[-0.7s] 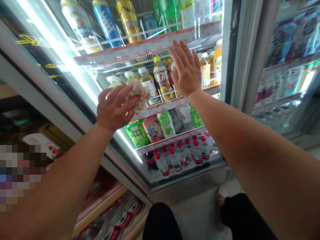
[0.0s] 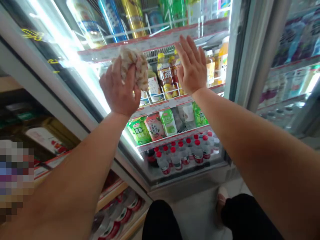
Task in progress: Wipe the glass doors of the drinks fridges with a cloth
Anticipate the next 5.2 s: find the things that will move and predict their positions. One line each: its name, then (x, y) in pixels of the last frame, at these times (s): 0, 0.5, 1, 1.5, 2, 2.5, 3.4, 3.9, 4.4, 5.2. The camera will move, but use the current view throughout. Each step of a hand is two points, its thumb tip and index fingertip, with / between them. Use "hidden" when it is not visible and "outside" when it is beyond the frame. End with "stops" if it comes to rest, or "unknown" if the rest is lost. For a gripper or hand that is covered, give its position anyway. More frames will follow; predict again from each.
crumpled beige patterned cloth: (134, 67) (149, 87) (144, 73) (157, 84) (155, 74) (165, 78) (146, 102) (130, 109) (115, 110) (133, 104)
left hand: (137, 85)/(133, 67) (145, 96)/(147, 91) (145, 91)/(144, 73) (153, 97)/(158, 86) (155, 92)/(157, 75) (162, 96)/(167, 80) (143, 114)/(148, 103) (130, 121)/(133, 109) (120, 125)/(118, 110) (133, 118)/(136, 105)

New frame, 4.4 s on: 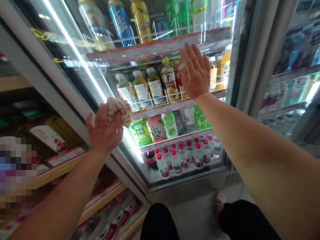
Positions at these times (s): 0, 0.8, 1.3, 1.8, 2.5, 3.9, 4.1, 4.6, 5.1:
crumpled beige patterned cloth: (119, 111) (137, 106) (143, 91) (164, 81) (178, 73) (180, 72) (176, 73) (154, 59) (140, 80)
left hand: (123, 126)/(122, 111) (137, 119)/(140, 107) (142, 107)/(146, 94) (160, 99)/(167, 85) (173, 80)/(183, 62) (134, 86)/(128, 59) (131, 85)/(128, 60) (136, 87)/(127, 58) (134, 87)/(128, 61)
right hand: (186, 73)/(178, 50) (186, 72)/(180, 50) (186, 73)/(179, 50) (185, 72)/(179, 50) (175, 81)/(177, 53) (178, 90)/(174, 67) (176, 86)/(165, 71) (159, 76)/(141, 56) (148, 90)/(129, 80)

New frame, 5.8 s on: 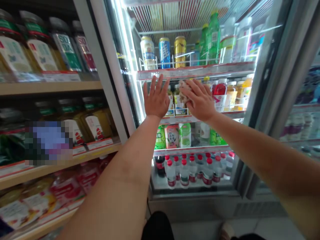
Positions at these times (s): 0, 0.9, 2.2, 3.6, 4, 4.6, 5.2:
crumpled beige patterned cloth: (187, 91) (228, 99) (205, 87) (181, 93) (180, 95) (192, 98) (198, 102)
right hand: (188, 102)/(179, 90) (225, 109)/(222, 96) (203, 97)/(200, 78) (184, 102)/(174, 90) (184, 104)/(174, 93) (194, 107)/(186, 94) (200, 110)/(192, 98)

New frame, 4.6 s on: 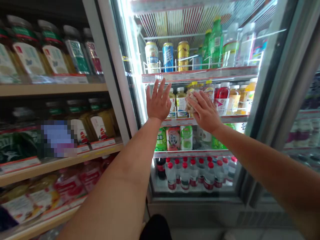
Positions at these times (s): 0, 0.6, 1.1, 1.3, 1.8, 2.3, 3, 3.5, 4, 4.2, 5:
crumpled beige patterned cloth: (193, 101) (199, 105) (185, 107) (181, 105) (179, 102) (178, 103) (181, 103) (178, 99) (178, 97) (185, 104) (175, 77)
left hand: (167, 99)/(171, 84) (167, 99)/(172, 83) (167, 99)/(171, 84) (169, 98)/(170, 84) (174, 103)/(175, 90) (173, 102)/(173, 90) (180, 107)/(187, 101) (177, 106)/(183, 90) (175, 106)/(183, 92) (177, 109)/(191, 103) (172, 85)/(176, 69)
right hand: (195, 110)/(187, 97) (201, 113)/(193, 101) (189, 115)/(180, 104) (183, 113)/(175, 99) (186, 111)/(183, 94) (219, 107)/(222, 92) stops

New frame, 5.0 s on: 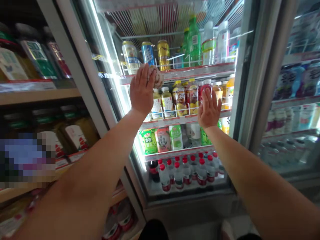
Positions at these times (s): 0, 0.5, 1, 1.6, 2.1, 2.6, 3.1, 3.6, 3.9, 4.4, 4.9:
crumpled beige patterned cloth: (154, 77) (171, 90) (180, 109) (152, 112) (155, 117) (166, 111) (178, 107) (184, 105) (186, 110) (168, 108) (155, 106)
left hand: (152, 86)/(155, 69) (168, 97)/(177, 85) (173, 118)/(186, 109) (150, 119)/(154, 107) (153, 123)/(161, 114) (162, 118)/(172, 109) (173, 114)/(183, 105) (180, 114)/(191, 105) (179, 116)/(191, 109) (164, 115)/(173, 106) (152, 114)/(160, 105)

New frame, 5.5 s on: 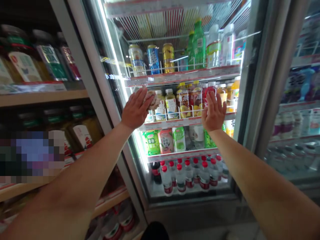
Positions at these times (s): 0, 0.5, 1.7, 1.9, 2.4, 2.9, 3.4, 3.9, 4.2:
crumpled beige patterned cloth: (150, 99) (153, 106) (148, 93) (158, 105) (162, 104) (171, 103) (170, 104) (170, 97) (177, 104)
left hand: (147, 108)/(154, 97) (150, 113)/(155, 102) (149, 102)/(151, 89) (156, 110)/(161, 102) (161, 109)/(166, 101) (166, 108)/(174, 100) (165, 110)/(175, 100) (166, 105)/(173, 92) (171, 110)/(183, 103)

